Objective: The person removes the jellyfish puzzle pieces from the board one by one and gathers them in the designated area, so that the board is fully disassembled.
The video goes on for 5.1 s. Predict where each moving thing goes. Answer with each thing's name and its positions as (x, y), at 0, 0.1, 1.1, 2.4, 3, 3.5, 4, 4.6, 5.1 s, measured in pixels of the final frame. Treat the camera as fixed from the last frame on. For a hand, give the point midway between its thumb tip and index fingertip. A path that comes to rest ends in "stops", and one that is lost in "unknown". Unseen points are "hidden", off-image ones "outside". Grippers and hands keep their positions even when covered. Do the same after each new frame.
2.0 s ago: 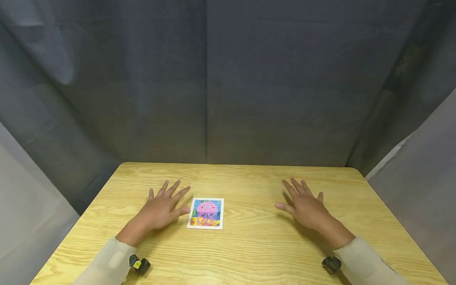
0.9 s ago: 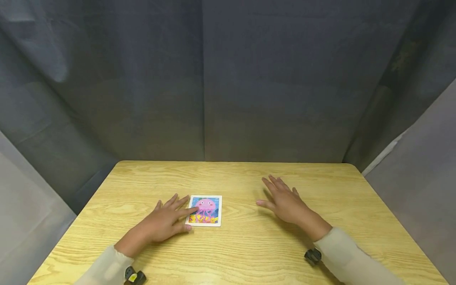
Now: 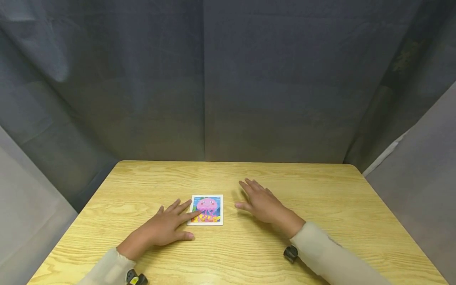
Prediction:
right hand: (244, 192) (242, 192) (221, 195) (209, 200) stops

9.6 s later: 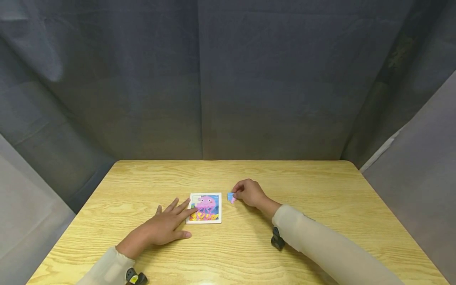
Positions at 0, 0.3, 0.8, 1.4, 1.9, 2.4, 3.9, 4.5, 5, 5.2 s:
right hand: (240, 193) (240, 193) (239, 193) (234, 191) (221, 192) (211, 196) (207, 200) (210, 197) stops

